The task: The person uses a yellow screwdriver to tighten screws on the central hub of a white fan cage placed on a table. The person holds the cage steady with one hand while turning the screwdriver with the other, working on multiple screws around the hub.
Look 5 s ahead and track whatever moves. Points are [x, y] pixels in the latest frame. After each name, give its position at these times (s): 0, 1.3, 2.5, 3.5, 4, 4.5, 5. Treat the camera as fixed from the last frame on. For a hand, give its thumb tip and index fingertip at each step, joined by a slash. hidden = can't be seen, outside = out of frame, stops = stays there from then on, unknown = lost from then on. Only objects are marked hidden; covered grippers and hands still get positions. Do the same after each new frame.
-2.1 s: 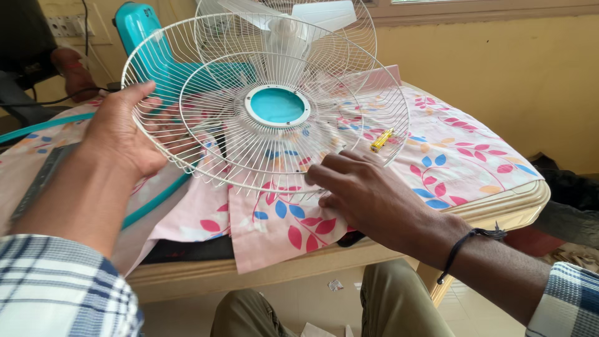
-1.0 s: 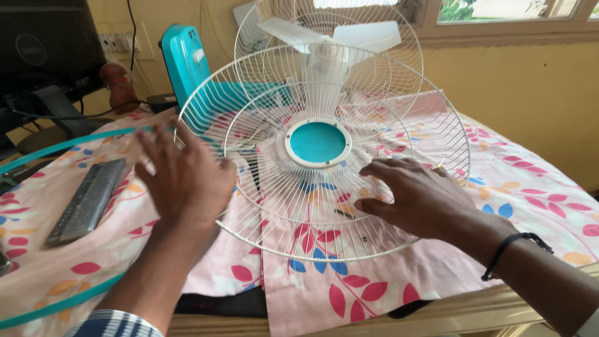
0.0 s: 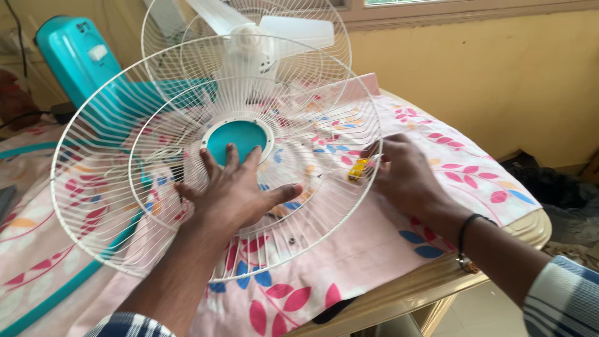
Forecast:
white wire fan cage with teal hub: [237, 142] [234, 142] [240, 151] [265, 168] [265, 167] stops
yellow screwdriver: [358, 169] [384, 85] [286, 112] [296, 140] [291, 116] [286, 131] [282, 131]
left hand: [303, 192]/[255, 149] [295, 191]/[250, 149] [264, 184]/[195, 130] [285, 209]/[224, 142] [281, 206]/[233, 151] [280, 200]/[234, 147] [278, 206]/[230, 148]
right hand: [366, 168]/[363, 150] [379, 89]/[393, 78] [294, 103]/[300, 77] [302, 124]/[306, 108] [296, 101]/[297, 65] [286, 118]/[287, 92] [283, 119]/[282, 93]

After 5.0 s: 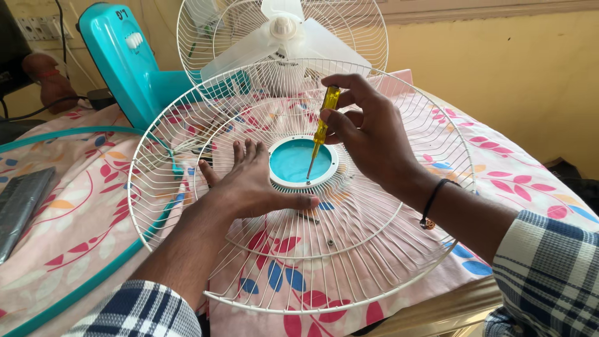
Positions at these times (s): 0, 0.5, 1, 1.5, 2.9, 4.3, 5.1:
yellow screwdriver: [323, 127] [328, 129] [324, 130] [317, 134] stops
small dark fastener: [330, 243] [330, 243] [330, 243] [330, 243] [330, 243] hidden [327, 227]
left hand: [313, 207]/[261, 143] [314, 206]/[255, 146] [314, 206]/[257, 146] [314, 206]/[258, 146] [315, 207]/[261, 146] [330, 250]/[283, 151] [325, 221]/[283, 156]
right hand: [327, 114]/[326, 85] [332, 114]/[331, 84] [331, 116]/[327, 84] [321, 119]/[314, 89] [303, 132]/[309, 97] [315, 120]/[314, 85] [316, 124]/[317, 89]

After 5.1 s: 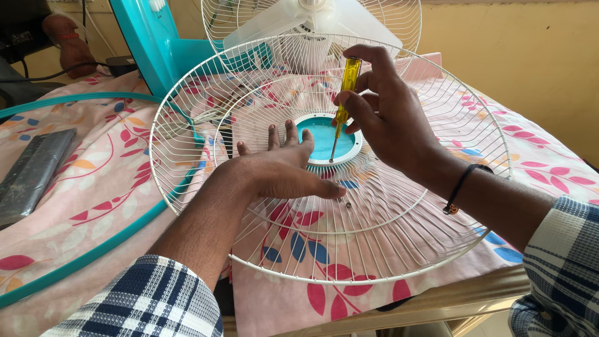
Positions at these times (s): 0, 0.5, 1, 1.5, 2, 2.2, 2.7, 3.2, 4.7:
small dark fastener: [348, 204] [340, 198] [339, 196] [342, 193] hidden hidden hidden hidden hidden
left hand: [346, 198]/[304, 131] [343, 198]/[309, 130] [332, 196]/[315, 134] [330, 190]/[341, 189] [311, 160]/[321, 156] [294, 153]/[295, 132] [295, 151]/[291, 132] [299, 160]/[295, 147] [325, 166]/[285, 119]
right hand: [346, 96]/[350, 56] [348, 95]/[352, 56] [347, 95]/[357, 57] [348, 92]/[359, 56] [348, 94]/[360, 57] [347, 94]/[357, 52] [347, 93]/[349, 54] [326, 96]/[333, 61] [338, 91]/[338, 62]

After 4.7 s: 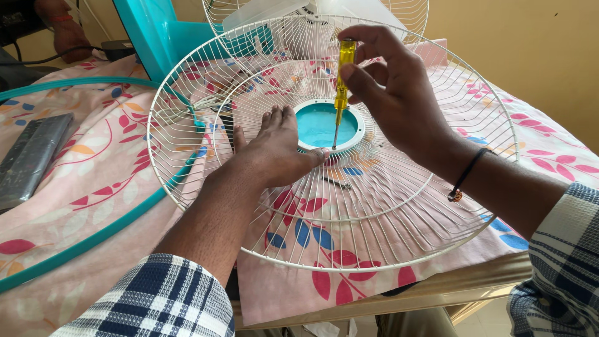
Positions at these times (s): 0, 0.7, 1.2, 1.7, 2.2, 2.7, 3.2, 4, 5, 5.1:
yellow screwdriver: [342, 93] [345, 90] [353, 92] [345, 89] [355, 93] [357, 94] [355, 92] [357, 94] [352, 93] [357, 95]
right hand: [344, 75]/[345, 44] [360, 78]/[353, 42] [352, 81]/[377, 38] [356, 84]/[358, 24] [348, 80]/[365, 46] [363, 74]/[373, 45] [369, 79]/[377, 29] [350, 90]/[365, 43] [348, 80]/[356, 46] [353, 72]/[370, 47]

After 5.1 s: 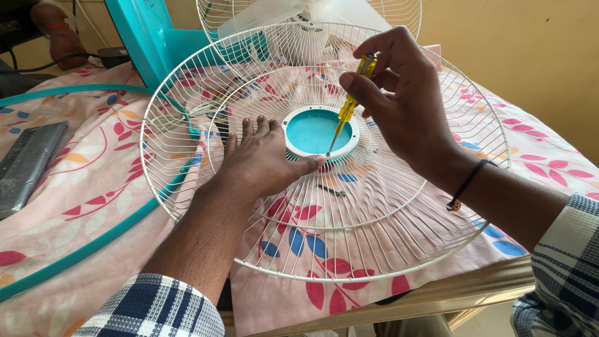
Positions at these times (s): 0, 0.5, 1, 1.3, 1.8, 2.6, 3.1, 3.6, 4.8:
yellow screwdriver: [349, 103] [346, 102] [342, 101] [331, 102] [335, 100] [338, 101] [335, 103] [341, 103] [342, 103]
left hand: [323, 164]/[274, 119] [292, 104]/[283, 88] [358, 52]/[358, 35] [342, 59]/[336, 50] [357, 57]/[321, 52] [346, 4]/[308, 34] [334, 66]/[350, 30] [353, 67]/[349, 53] [313, 174]/[273, 113]
right hand: [344, 80]/[361, 56] [356, 77]/[352, 50] [348, 79]/[385, 29] [377, 70]/[403, 23] [383, 72]/[383, 61] [345, 106]/[339, 104] [342, 108]/[329, 104] [363, 81]/[358, 73] [353, 53]/[348, 52]

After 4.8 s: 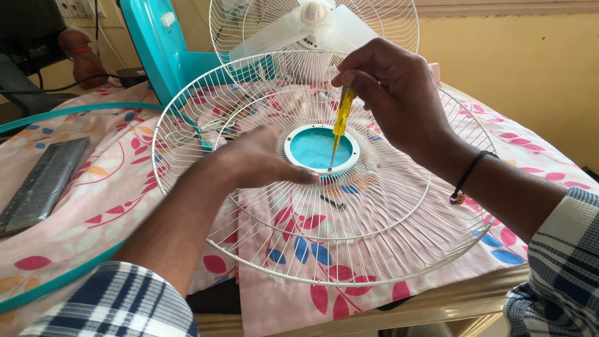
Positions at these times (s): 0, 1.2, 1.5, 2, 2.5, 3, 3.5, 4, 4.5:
left hand: [317, 183]/[279, 127] [317, 186]/[291, 147] [319, 188]/[289, 145] [317, 188]/[286, 147] [316, 188]/[290, 151] [340, 133]/[331, 122] [345, 136]/[333, 128] [318, 139]/[316, 126] [341, 134]/[333, 124]
right hand: [350, 74]/[346, 73] [356, 78]/[342, 76] [337, 82]/[344, 82] [352, 84]/[363, 63] [345, 87]/[341, 80] [348, 78]/[336, 74] [331, 85]/[355, 92] [341, 101]/[319, 54] [339, 92]/[341, 24]

